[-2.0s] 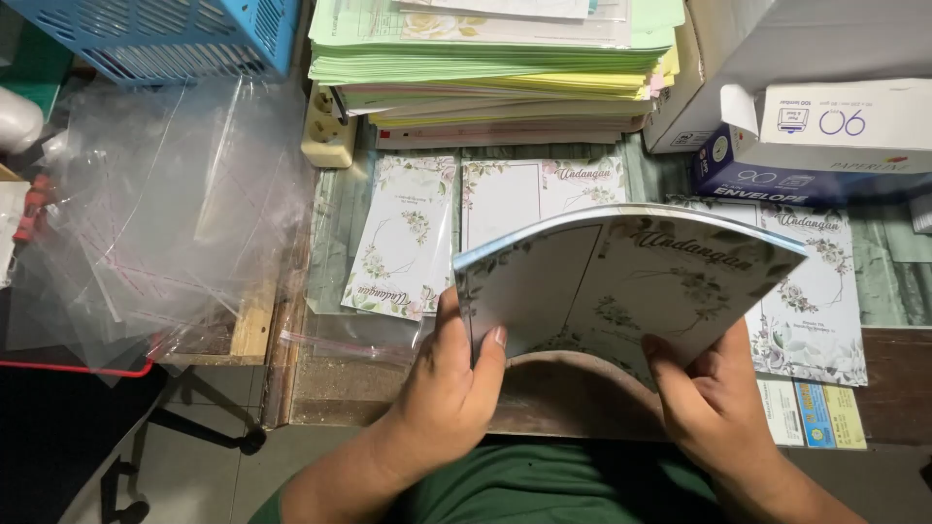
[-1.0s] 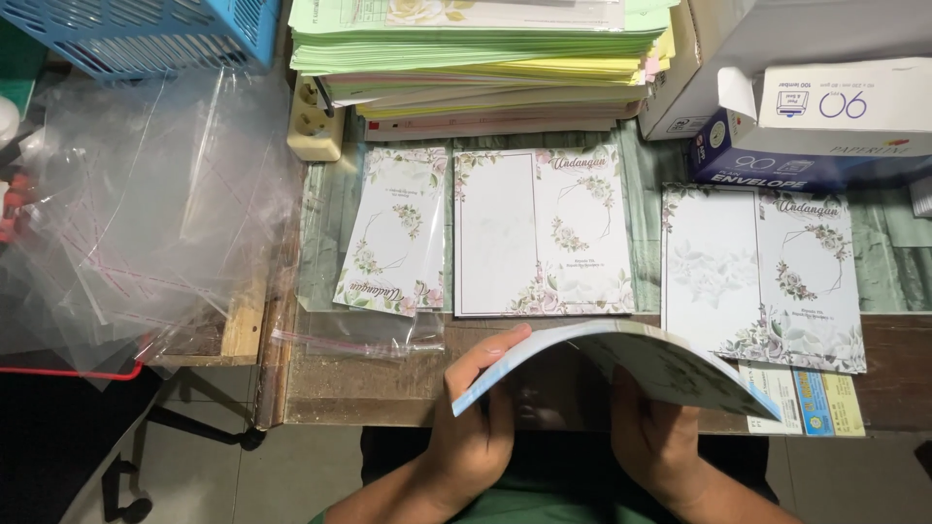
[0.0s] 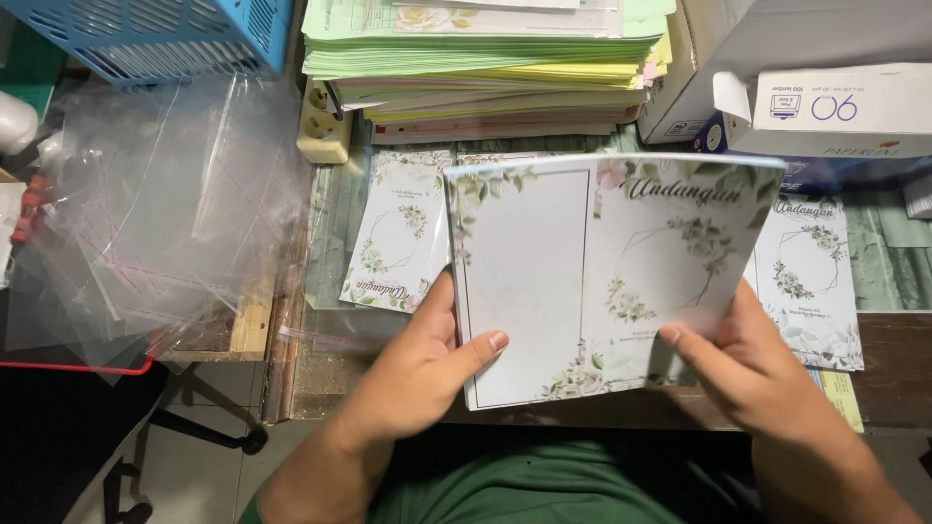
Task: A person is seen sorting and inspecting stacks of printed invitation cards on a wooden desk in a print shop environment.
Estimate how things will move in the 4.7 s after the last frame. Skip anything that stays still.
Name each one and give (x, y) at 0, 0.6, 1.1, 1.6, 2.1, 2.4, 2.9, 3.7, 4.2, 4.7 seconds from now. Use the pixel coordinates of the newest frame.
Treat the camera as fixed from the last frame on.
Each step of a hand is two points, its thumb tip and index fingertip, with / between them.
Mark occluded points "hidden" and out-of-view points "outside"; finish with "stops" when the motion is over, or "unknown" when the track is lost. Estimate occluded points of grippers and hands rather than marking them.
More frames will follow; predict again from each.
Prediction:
stack of floral invitation cards: (600, 279) (645, 66) (558, 5) (572, 32) (545, 31) (538, 27) (539, 25) (552, 26) (561, 40) (549, 28)
left hand: (503, 334)/(504, 265) (551, 124)/(549, 141) (538, 83)/(504, 77) (536, 91)/(506, 80) (548, 81)/(567, 98) (544, 86)/(577, 119) (544, 85)/(570, 91) (563, 91)/(557, 81) (578, 111)/(572, 93) (571, 101)/(569, 98)
right hand: (671, 336)/(666, 276) (899, 104)/(707, 38) (525, 284)/(518, 270) (511, 300)/(499, 287) (520, 302)/(552, 263) (500, 324)/(551, 260) (499, 315)/(557, 244) (508, 325)/(530, 286) (508, 338)/(581, 239) (481, 366)/(455, 286)

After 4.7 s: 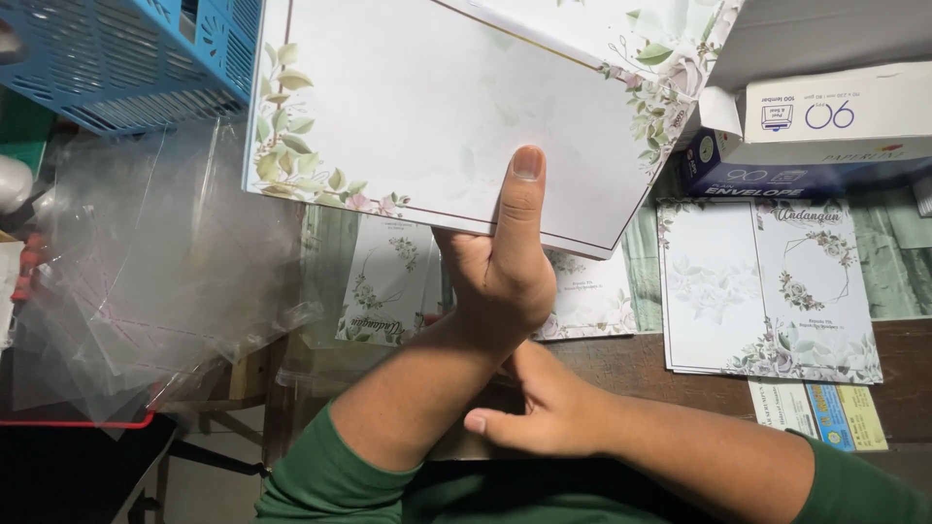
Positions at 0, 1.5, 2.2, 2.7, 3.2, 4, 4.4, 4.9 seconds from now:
stack of floral invitation cards: (502, 80) (598, 372) (765, 199) (817, 134) (826, 148) (789, 168) stops
thin batch of floral invitation cards: (571, 284) (571, 284) (571, 284) (533, 246) (540, 234) (534, 246) (535, 248) (542, 238)
left hand: (531, 155)/(533, 145) (516, 398)/(516, 357) (536, 396)/(544, 322) (538, 345)/(532, 303) (541, 325)/(547, 297) (537, 338)/(542, 312) (527, 329)/(540, 306) (530, 322)/(562, 330)
right hand: (468, 418)/(440, 331) (634, 408)/(672, 379) (849, 262)/(854, 188) (860, 193)/(894, 102) (888, 194)/(884, 113) (871, 200)/(838, 113) (864, 199)/(829, 112) (875, 200)/(835, 109)

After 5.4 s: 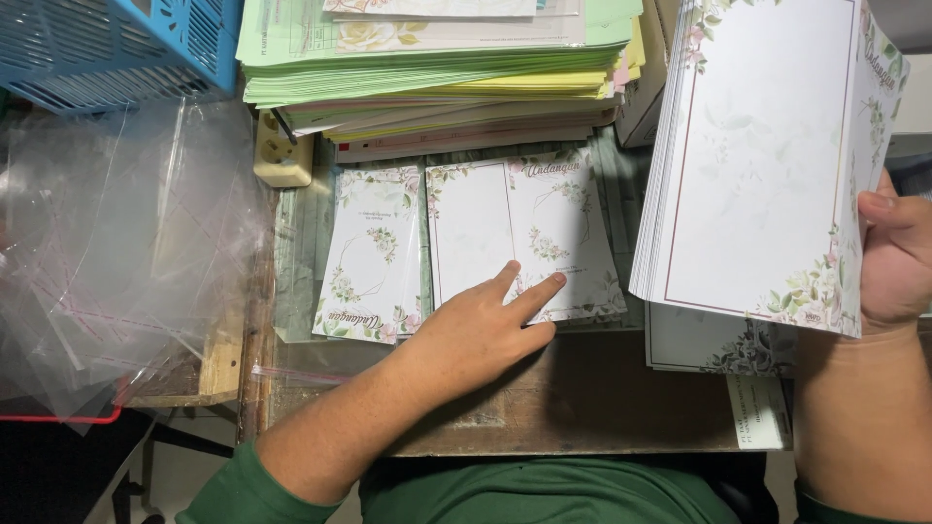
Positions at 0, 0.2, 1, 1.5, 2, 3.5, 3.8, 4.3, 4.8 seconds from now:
stack of floral invitation cards: (783, 163) (779, 161) (761, 168) (750, 256) (606, 307) (564, 211) (550, 210) stops
thin batch of floral invitation cards: (520, 239) (517, 239) (512, 240) (492, 257) (436, 198) hidden hidden hidden hidden
left hand: (508, 315)/(527, 330) (503, 320)/(533, 325) (528, 317)/(518, 314) (505, 275)/(511, 257) (435, 230)/(437, 200) (463, 249)/(425, 201) (471, 245)/(442, 214) (468, 247)/(433, 227) (470, 234)/(443, 207)
right hand: (868, 200)/(833, 103) (866, 202)/(827, 104) (845, 202)/(810, 107) (834, 238)/(782, 163) (649, 273)/(612, 234) (625, 264)/(659, 189) (601, 247)/(636, 187) (584, 246)/(618, 200) (583, 238)/(586, 205)

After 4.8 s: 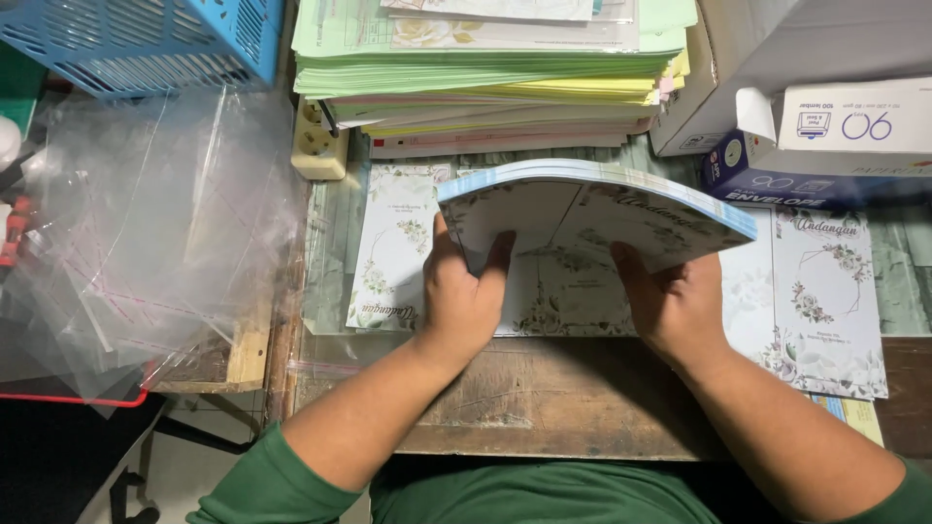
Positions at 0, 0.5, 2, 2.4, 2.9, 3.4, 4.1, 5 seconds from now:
stack of floral invitation cards: (590, 218) (600, 196) (600, 201) (585, 197) (529, 217) (546, 226) (537, 224) (536, 237)
left hand: (513, 233)/(486, 206) (513, 269)/(502, 230) (522, 268)/(484, 219) (511, 266)/(491, 222) (480, 252)/(488, 229) (472, 241)/(456, 200) (551, 342)/(561, 280) (532, 309)/(522, 276)
right hand: (622, 242)/(626, 210) (637, 265)/(634, 213) (635, 266)/(640, 210) (635, 265)/(647, 208) (626, 260)/(644, 211) (613, 256)/(645, 202) (587, 292)/(567, 249) (589, 289)/(568, 266)

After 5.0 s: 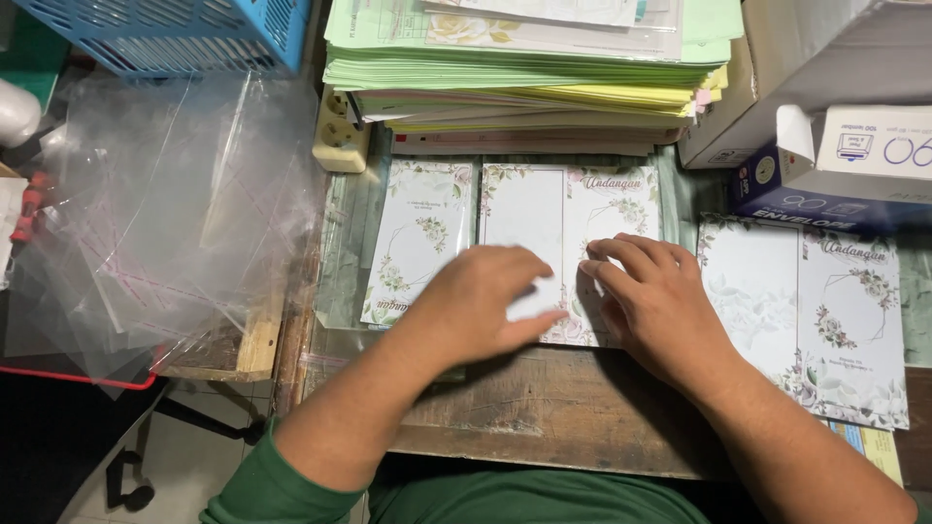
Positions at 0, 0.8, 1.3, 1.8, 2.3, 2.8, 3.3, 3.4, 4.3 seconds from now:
folded floral invitation card: (417, 240) (450, 223) (466, 216) (609, 271) (668, 223) (668, 242) (628, 226) (529, 183) (663, 244)
clear plastic sleeve: (412, 258) (452, 229) (468, 218) (599, 264) (635, 212) (640, 230) (654, 216) (672, 186) (655, 210)
left hand: (552, 315)/(543, 279) (436, 244)/(431, 228) (456, 234)/(454, 219) (594, 306)/(588, 314) (467, 205)/(473, 196) (486, 227)/(517, 237) (471, 217)/(482, 202) (400, 186)/(409, 163) (538, 258)/(508, 222)
right hand: (608, 296)/(588, 272) (651, 280)/(629, 239) (640, 275)/(626, 247) (690, 255)/(664, 229) (732, 230)/(761, 193) (735, 235)/(762, 195) (742, 231)/(772, 194) (768, 218)/(809, 182) (717, 281)/(713, 212)

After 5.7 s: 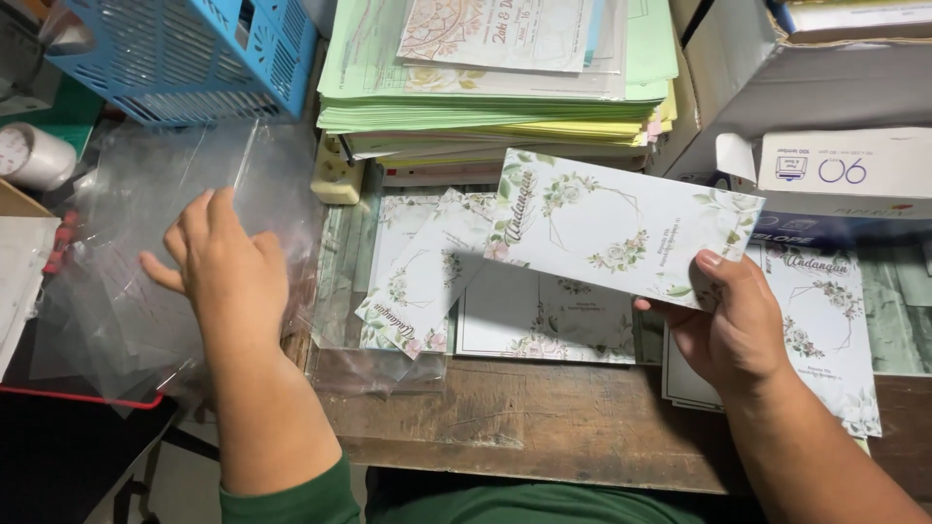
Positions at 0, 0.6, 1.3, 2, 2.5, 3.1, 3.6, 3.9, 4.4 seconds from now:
folded floral invitation card: (623, 230) (505, 253) (477, 307) (496, 284) (585, 328) (643, 293) (650, 287) stops
floral invitation card in plastic sleeve: (430, 272) (430, 272) (430, 272) (430, 272) (430, 272) (432, 256) (410, 264) stops
left hand: (254, 242)/(241, 199) (511, 306)/(495, 339) (506, 348)/(529, 293) (504, 405)/(526, 252) (552, 419)/(539, 265) (460, 283)/(445, 238) (418, 274)/(381, 227) (410, 268)/(361, 237) (453, 275)/(419, 242)
right hand: (699, 256)/(707, 278) (609, 310)/(618, 266) (579, 338)/(562, 309) (585, 352)/(563, 289) (605, 375)/(571, 281) (655, 284)/(653, 264) (671, 275)/(674, 280) stops

